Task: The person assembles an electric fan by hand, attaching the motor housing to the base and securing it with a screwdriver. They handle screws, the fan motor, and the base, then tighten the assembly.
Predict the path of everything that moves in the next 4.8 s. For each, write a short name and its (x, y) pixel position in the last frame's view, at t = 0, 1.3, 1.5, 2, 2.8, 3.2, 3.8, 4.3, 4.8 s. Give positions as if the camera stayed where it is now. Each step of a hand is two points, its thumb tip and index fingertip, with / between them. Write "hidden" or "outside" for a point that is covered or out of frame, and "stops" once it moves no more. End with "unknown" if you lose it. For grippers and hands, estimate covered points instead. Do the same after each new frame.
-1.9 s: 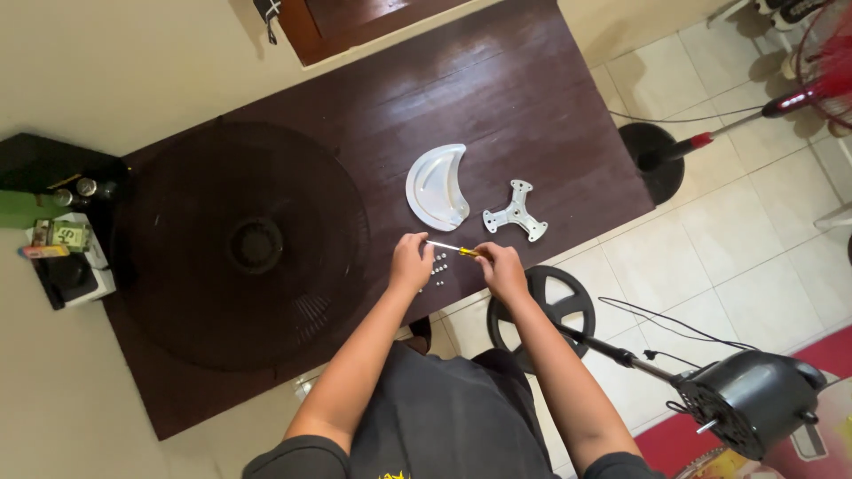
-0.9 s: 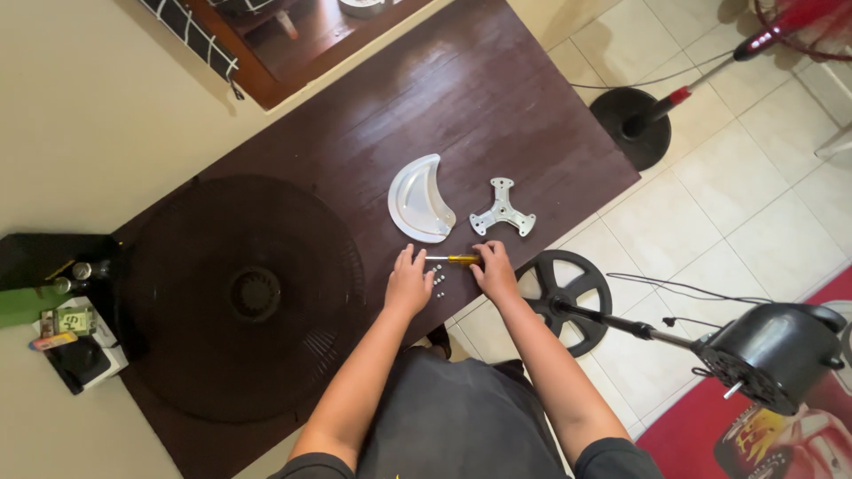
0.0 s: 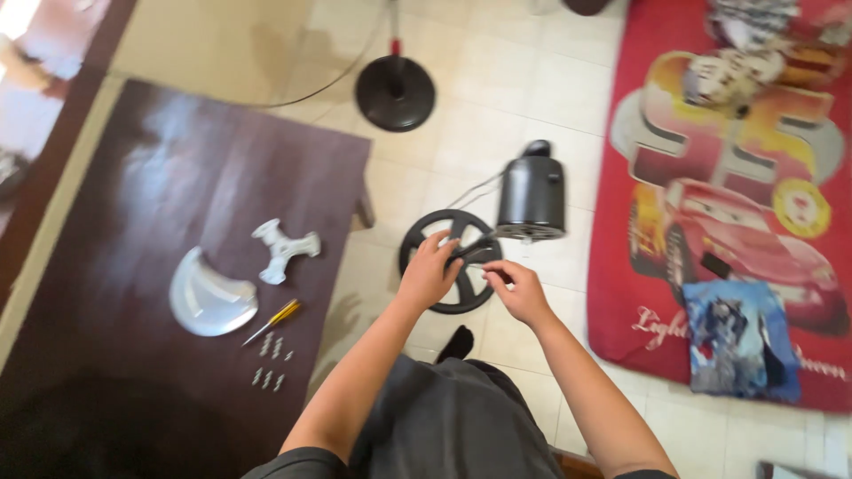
round black perforated motor cover plate: (528, 233) (548, 234) (549, 234) (548, 236) (529, 254) (503, 283) (388, 243) (324, 199) (307, 158)
left hand: (458, 264)/(456, 244) (561, 212)/(527, 199) (562, 214)/(529, 200) (562, 215)/(524, 195) (511, 217)/(495, 212) (465, 236)/(462, 241) (343, 254)/(324, 240) (308, 210)/(269, 195) (283, 170)/(256, 148)
right hand: (490, 274)/(485, 268) (577, 211)/(572, 214) (575, 213)/(573, 211) (570, 216)/(573, 211) (557, 235)/(594, 216) (541, 266)/(559, 245) (387, 230)/(389, 216) (332, 234)/(309, 170) (310, 174)/(292, 118)

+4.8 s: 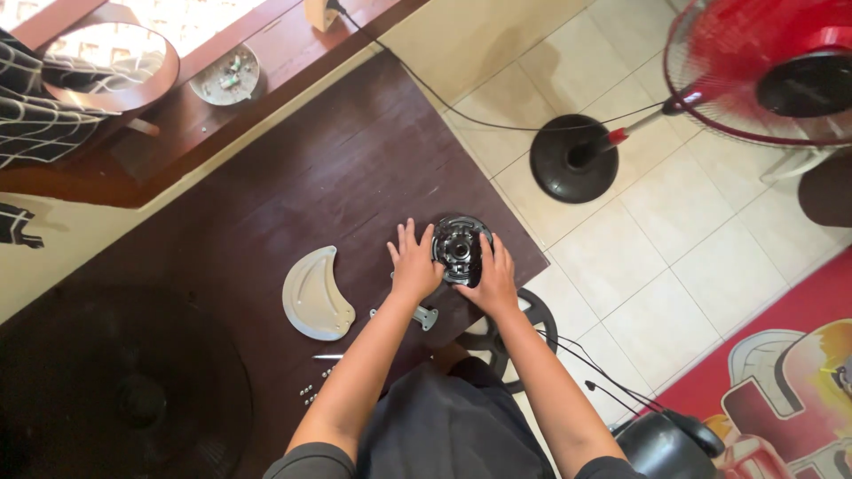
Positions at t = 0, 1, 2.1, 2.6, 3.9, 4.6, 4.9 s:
round black perforated motor cover plate: (461, 249) (456, 226) stops
left hand: (436, 264)/(429, 225) (420, 292)/(421, 275) (652, 460)/(619, 419) outside/(619, 446) outside/(646, 412) outside/(631, 409) outside/(634, 430)
right hand: (456, 288)/(485, 233) (464, 305)/(500, 276) outside outside outside outside outside/(676, 466)

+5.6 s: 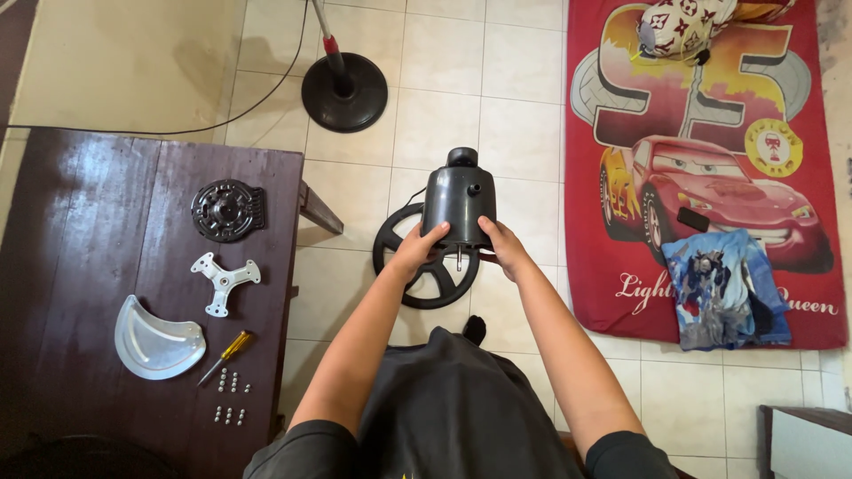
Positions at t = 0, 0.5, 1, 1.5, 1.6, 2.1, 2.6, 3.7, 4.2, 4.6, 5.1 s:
left hand: (445, 224)/(440, 222) (443, 221)/(435, 216) (445, 228)/(434, 215) (453, 241)/(427, 226) (457, 253)/(425, 235) (462, 263)/(462, 261) (435, 265)/(440, 265) (460, 238)/(430, 218) (432, 264)/(400, 235) (366, 337)/(352, 322) (247, 432)/(248, 435)
right hand: (483, 217)/(477, 222) (510, 221)/(477, 240) (499, 218)/(477, 230) (488, 212)/(478, 205) (488, 213)/(482, 198) (491, 215)/(493, 192) (490, 220)/(494, 192) (496, 225)/(503, 200) (491, 241)/(514, 195) (400, 318)/(394, 315) (279, 378)/(279, 374)

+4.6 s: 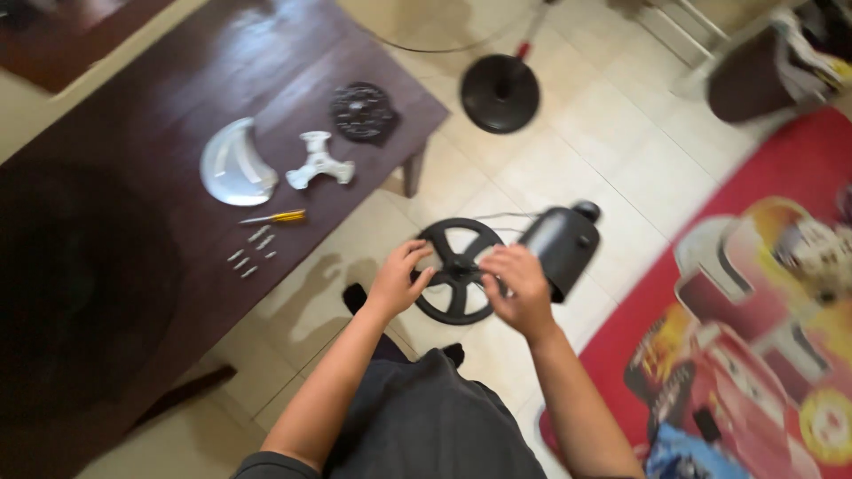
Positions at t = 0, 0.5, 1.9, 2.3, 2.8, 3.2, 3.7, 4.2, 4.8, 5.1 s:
round black perforated motor cover plate: (363, 113) (363, 113) (339, 94) (343, 95) (338, 117) (353, 197) (421, 262) (445, 264) (457, 254) (458, 251)
left hand: (430, 271)/(428, 252) (286, 268)/(284, 271) (305, 80)/(295, 64) (307, 82)/(306, 71) (287, 86)/(287, 72) (297, 161)/(306, 156) (386, 228)/(398, 216) (422, 239)/(423, 227) (432, 226)/(433, 215) (432, 223)/(432, 214)
right hand: (486, 274)/(485, 267) (346, 247)/(348, 245) (327, 89)/(339, 37) (328, 89)/(336, 29) (330, 82)/(339, 60) (346, 180)/(363, 163) (436, 272)/(444, 269) (471, 275)/(475, 272) (479, 265)/(484, 262) (476, 260)/(483, 256)

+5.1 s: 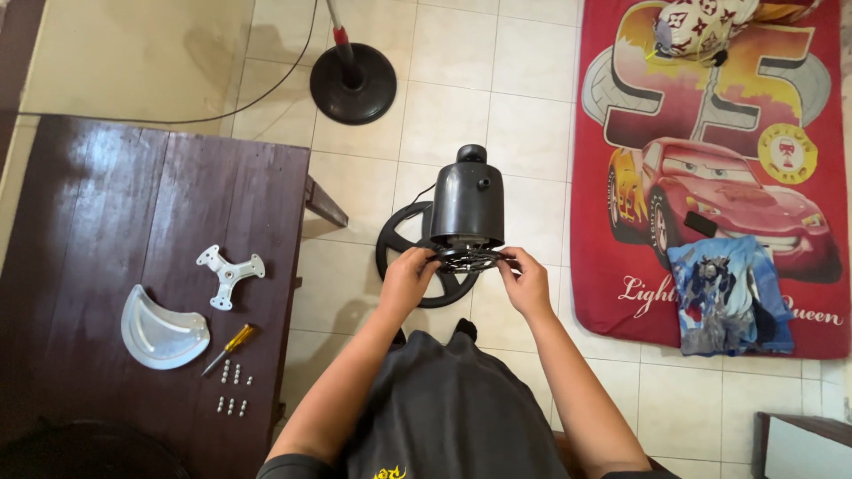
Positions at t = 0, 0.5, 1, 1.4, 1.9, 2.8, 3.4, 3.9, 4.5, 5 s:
left hand: (438, 262)/(432, 254) (449, 212)/(433, 184) (468, 232)/(450, 193) (459, 247)/(448, 203) (462, 247)/(448, 201) (454, 240)/(437, 229) (453, 232)/(445, 239) (450, 232)/(444, 243) (448, 230)/(434, 242) (459, 233)/(431, 237)
right hand: (498, 261)/(500, 253) (499, 258)/(499, 253) (501, 257)/(504, 251) (502, 255)/(506, 252) (500, 253)/(506, 252) (498, 236)/(501, 239) (485, 227)/(482, 243) (484, 227)/(478, 246) (489, 226)/(476, 237) (491, 227)/(484, 236)

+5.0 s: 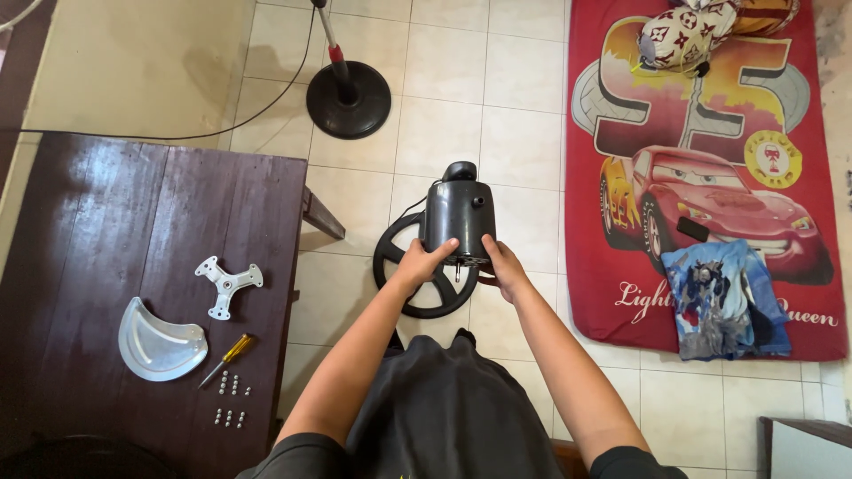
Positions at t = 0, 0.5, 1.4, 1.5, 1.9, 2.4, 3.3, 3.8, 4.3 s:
left hand: (455, 242)/(428, 247) (451, 250)/(418, 211) (444, 253)/(412, 226) (444, 254)/(426, 232) (443, 254)/(423, 242) (443, 258)/(440, 267) (436, 269)/(433, 264) stops
right hand: (486, 236)/(480, 246) (482, 252)/(491, 224) (471, 247)/(486, 233) (470, 245)/(475, 244) (476, 247)/(476, 248) (477, 249)/(472, 261) (477, 275)/(478, 270) (486, 271)/(483, 265) (483, 270)/(484, 263)

